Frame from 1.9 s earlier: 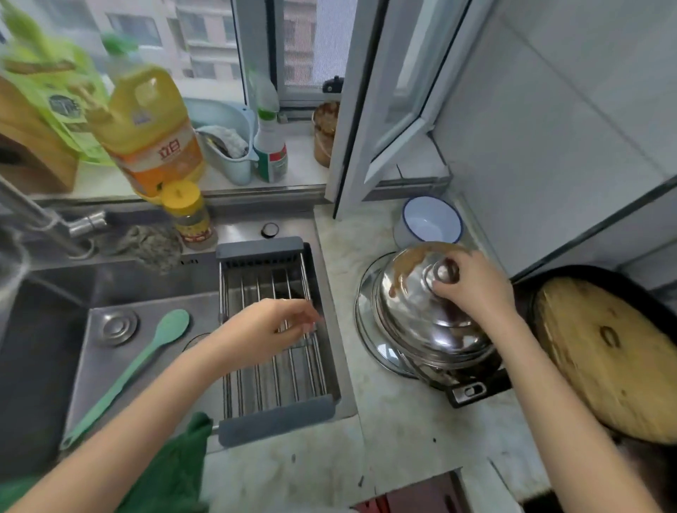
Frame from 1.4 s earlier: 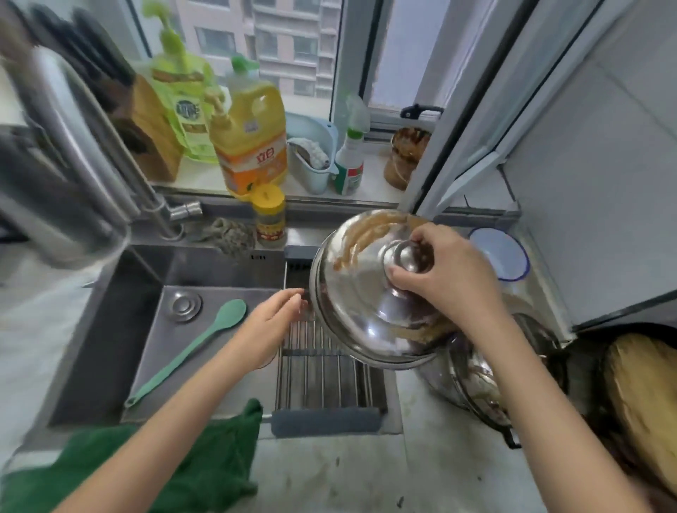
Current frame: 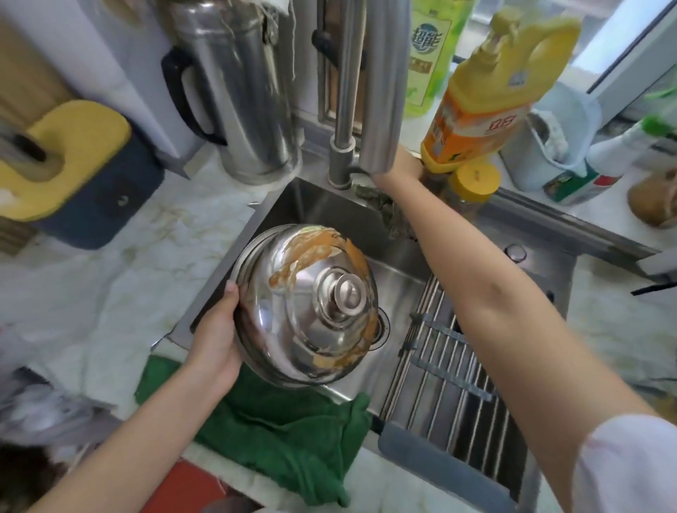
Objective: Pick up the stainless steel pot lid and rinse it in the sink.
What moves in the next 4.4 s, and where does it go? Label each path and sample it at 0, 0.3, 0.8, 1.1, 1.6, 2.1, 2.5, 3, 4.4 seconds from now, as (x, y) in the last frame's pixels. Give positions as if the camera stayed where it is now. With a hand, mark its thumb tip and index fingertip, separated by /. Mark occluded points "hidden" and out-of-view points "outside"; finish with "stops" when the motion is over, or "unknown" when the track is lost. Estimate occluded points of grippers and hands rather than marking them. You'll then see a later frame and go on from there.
stainless steel pot lid: (307, 304) (330, 309) (349, 315) (351, 317) (358, 321) (336, 325) (298, 322) (280, 312) (286, 313)
mint green long-handled dish brush: (344, 324) (344, 324) (344, 324) (344, 324) (344, 324) (344, 324) (344, 324) (344, 324) (367, 262)
steel gooseneck faucet spout: (381, 85) (381, 85) (381, 85) (381, 85) (381, 85) (371, 64) (298, 26) (285, 31) (285, 31)
left hand: (236, 280)/(264, 282) (257, 281)/(287, 287) (273, 284)/(299, 289) (274, 287)/(303, 293) (275, 289)/(303, 296) (253, 295)/(286, 298) (217, 297)/(247, 295) (197, 292)/(229, 288) (227, 261)/(251, 277)
right hand: (387, 166)/(385, 172) (392, 163)/(392, 163) (382, 163)/(380, 163) (385, 168)/(382, 169) (377, 157)/(379, 157) (359, 131)/(371, 117) (267, 126)/(301, 99) (355, 188)/(343, 187) (353, 254)/(340, 237)

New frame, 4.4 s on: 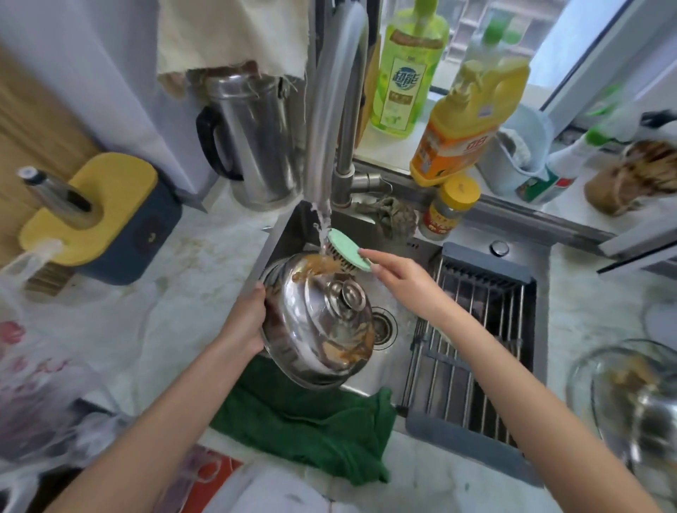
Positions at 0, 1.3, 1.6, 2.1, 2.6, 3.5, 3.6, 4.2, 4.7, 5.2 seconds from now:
stainless steel pot lid: (318, 319) (340, 305) (337, 305) (339, 307) (328, 304) (333, 309) (338, 309) (337, 308) (330, 305) (315, 296)
mint green long-handled dish brush: (386, 270) (396, 263) (400, 265) (387, 278) (368, 280) (369, 274) (382, 270) (379, 271) (373, 269) (381, 265)
left hand: (263, 280)/(282, 293) (281, 260)/(292, 275) (280, 259)/(293, 276) (285, 261)/(297, 279) (299, 249)/(302, 274) (301, 251)/(305, 278) (305, 255)/(308, 280) (303, 253)/(309, 275) (275, 253)/(288, 272) (247, 259)/(269, 272)
right hand: (371, 265)/(357, 251) (352, 246)/(355, 240) (356, 243)/(362, 240) (347, 250)/(354, 247) (333, 258)/(340, 255) (334, 249)/(343, 250) (347, 242)/(354, 245) (342, 241)/(350, 244) (335, 246)/(341, 253) (350, 244)/(351, 249)

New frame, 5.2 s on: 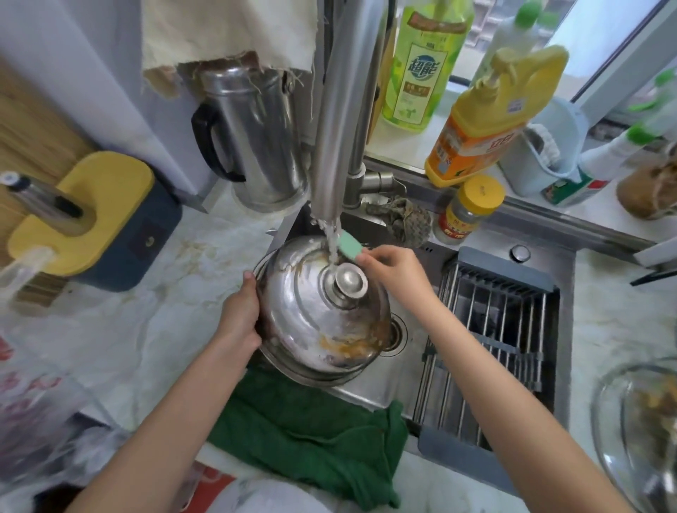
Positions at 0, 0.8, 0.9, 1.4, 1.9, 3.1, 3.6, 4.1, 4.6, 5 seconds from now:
stainless steel pot lid: (323, 309) (338, 296) (347, 288) (362, 277) (361, 276) (345, 291) (337, 309) (342, 290) (315, 281) (315, 280)
mint green long-handled dish brush: (394, 275) (436, 393) (426, 384) (405, 333) (372, 323) (365, 332) (358, 337) (352, 352) (351, 294) (382, 314)
left hand: (249, 269)/(273, 283) (275, 263)/(296, 276) (298, 263)/(311, 277) (298, 280)/(321, 283) (317, 281)/(321, 280) (358, 287)/(334, 251) (317, 263)/(314, 249) (310, 298)/(310, 315) (284, 313)/(294, 295) (280, 311)/(288, 294)
right hand: (360, 254)/(361, 258) (409, 308)/(406, 332) (415, 302)/(396, 319) (423, 272)/(405, 269) (385, 266)/(376, 269) (354, 271)/(347, 272) (342, 273)/(335, 272) (337, 346)/(322, 323) (329, 245)/(317, 247) (338, 226)/(339, 271)

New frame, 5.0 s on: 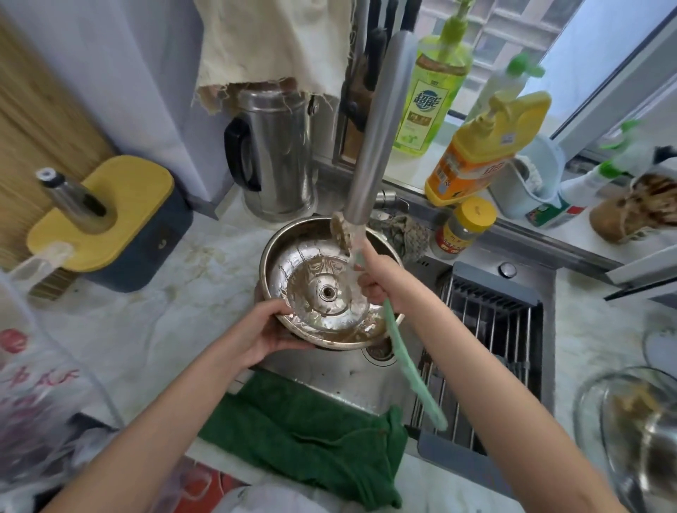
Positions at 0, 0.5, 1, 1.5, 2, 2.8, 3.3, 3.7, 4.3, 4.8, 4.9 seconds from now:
stainless steel pot lid: (329, 283) (335, 286) (342, 279) (342, 278) (367, 322) (378, 347) (383, 337) (382, 329) (376, 325) (373, 324) (373, 335)
mint green long-handled dish brush: (390, 317) (429, 296) (401, 307) (419, 294) (393, 252) (370, 235) (373, 227) (381, 222) (382, 218) stops
left hand: (296, 312)/(303, 296) (297, 319)/(305, 297) (297, 311)/(304, 291) (299, 313)/(306, 297) (307, 330)/(322, 329) (310, 338)/(324, 341) (309, 324)/(318, 318) (304, 324)/(307, 316) (298, 323)/(299, 315) stops
right hand: (353, 235)/(351, 277) (366, 274)/(353, 264) (345, 287)/(331, 275) (361, 284)/(341, 271) (354, 287)/(335, 288) (355, 283)/(343, 287) (363, 269)/(353, 274) (359, 263)/(342, 269) (366, 261)/(364, 269) (364, 261)/(356, 268) (371, 261)/(368, 267)

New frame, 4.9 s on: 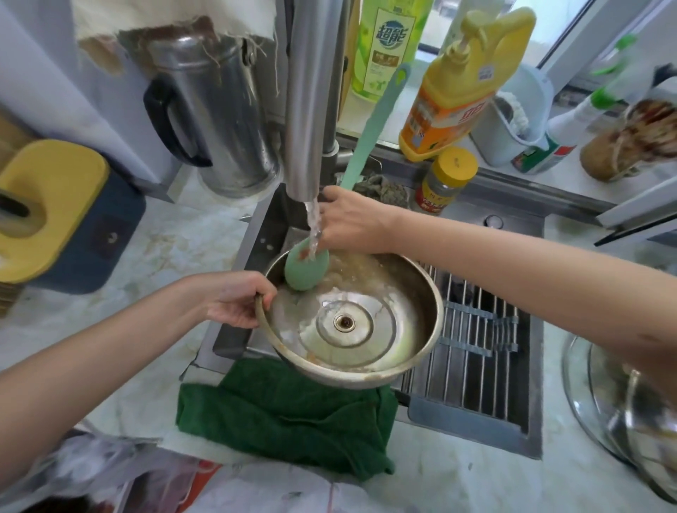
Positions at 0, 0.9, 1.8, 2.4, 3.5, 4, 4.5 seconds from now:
stainless steel pot lid: (349, 314) (322, 249) (307, 207) (309, 211) (345, 246) (349, 256) (331, 269)
mint green long-handled dish brush: (351, 178) (364, 316) (358, 332) (349, 329) (480, 339) (416, 333) (410, 359)
left hand: (264, 310)/(266, 302) (282, 295)/(272, 265) (263, 228)/(237, 204) (266, 239)/(239, 216) (278, 249)/(276, 241) (279, 259)/(305, 271) (277, 299)/(281, 268)
right hand: (343, 233)/(340, 241) (320, 305)/(301, 293) (316, 294)/(304, 280) (304, 290)/(297, 276) (411, 299)/(397, 282) (403, 284)/(416, 282) (397, 282)/(397, 301)

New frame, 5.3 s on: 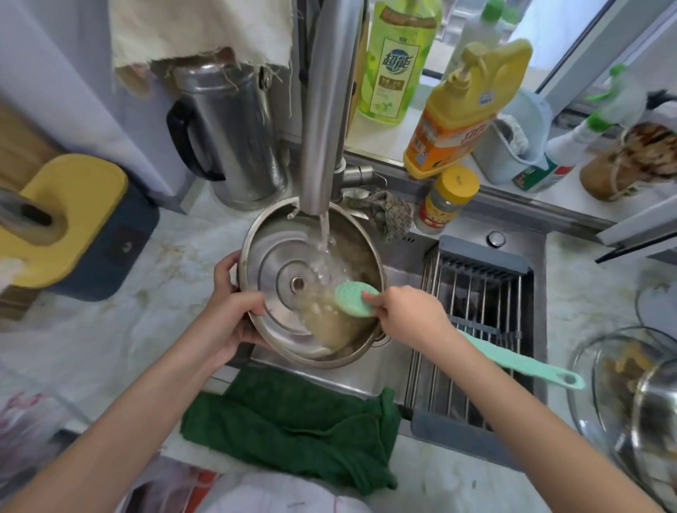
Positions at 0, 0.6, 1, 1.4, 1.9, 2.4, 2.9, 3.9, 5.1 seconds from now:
stainless steel pot lid: (311, 282) (317, 279) (310, 269) (314, 275) (316, 281) (313, 281) (311, 284) (324, 312) (376, 324)
mint green long-handled dish brush: (455, 338) (423, 319) (410, 324) (397, 311) (410, 314) (422, 308) (413, 311) (377, 280) (410, 289)
left hand: (266, 306)/(255, 255) (267, 311)/(263, 256) (262, 309)/(256, 250) (264, 315)/(260, 258) (270, 313)/(260, 272) (262, 322)/(257, 262) (262, 327)/(256, 264) (267, 333)/(277, 298) (326, 316)/(335, 304)
right hand: (379, 299)/(359, 286) (369, 276)/(355, 253) (356, 280)/(341, 259) (341, 280)/(326, 259) (338, 289)/(317, 269) (347, 280)/(327, 262) (342, 282)/(321, 262) (319, 306)/(287, 304) (360, 265)/(342, 248)

